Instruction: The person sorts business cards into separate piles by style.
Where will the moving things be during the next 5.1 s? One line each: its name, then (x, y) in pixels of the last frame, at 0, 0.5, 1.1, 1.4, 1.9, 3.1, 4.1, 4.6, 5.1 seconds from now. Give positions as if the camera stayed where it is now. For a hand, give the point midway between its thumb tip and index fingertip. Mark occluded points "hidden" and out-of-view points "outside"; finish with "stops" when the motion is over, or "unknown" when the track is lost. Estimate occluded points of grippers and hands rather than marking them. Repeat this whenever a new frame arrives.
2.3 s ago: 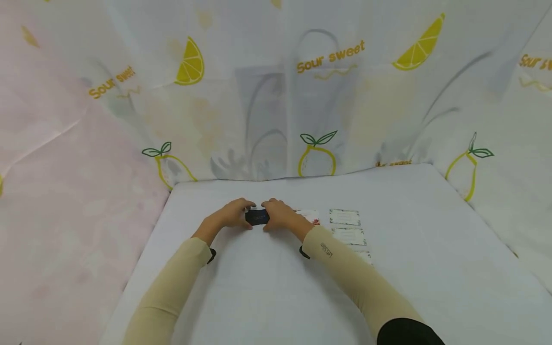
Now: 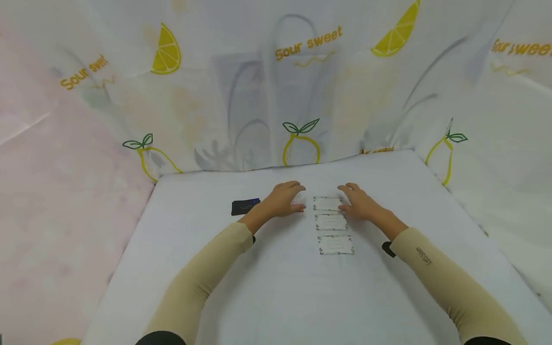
left hand: (301, 198) (318, 201) (316, 205) (315, 205) (314, 206) (314, 207) (308, 191) (315, 206) (321, 215)
right hand: (334, 197) (332, 200) (329, 204) (330, 204) (329, 204) (329, 207) (341, 194) (346, 201) (340, 214)

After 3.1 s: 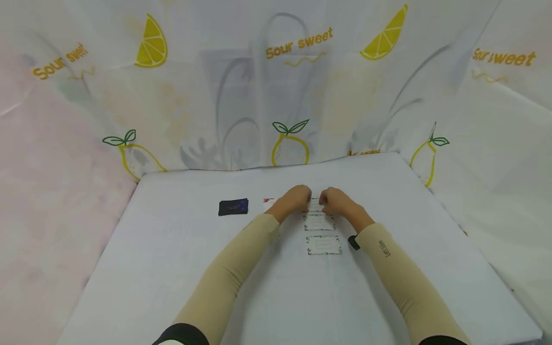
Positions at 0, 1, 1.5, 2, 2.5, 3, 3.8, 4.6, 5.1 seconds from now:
white card with green floral border: (319, 222) (319, 222) (319, 222) (319, 222) (318, 223) (317, 222) (318, 207) stops
left hand: (303, 207) (298, 191) (304, 206) (310, 215) (310, 218) (308, 222) (308, 209) stops
right hand: (318, 208) (330, 194) (334, 201) (329, 214) (319, 222) (318, 223) (320, 205) stops

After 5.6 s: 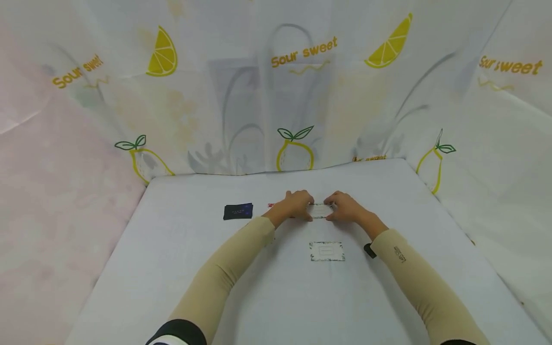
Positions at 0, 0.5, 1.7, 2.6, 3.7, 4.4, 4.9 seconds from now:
white card with green floral border: (327, 251) (327, 251) (327, 251) (327, 251) (324, 252) (322, 238) (321, 220)
left hand: (308, 212) (306, 214) (309, 211) (310, 226) (311, 252) (309, 240) (307, 223)
right hand: (321, 211) (321, 210) (322, 211) (330, 219) (326, 254) (322, 234) (320, 223)

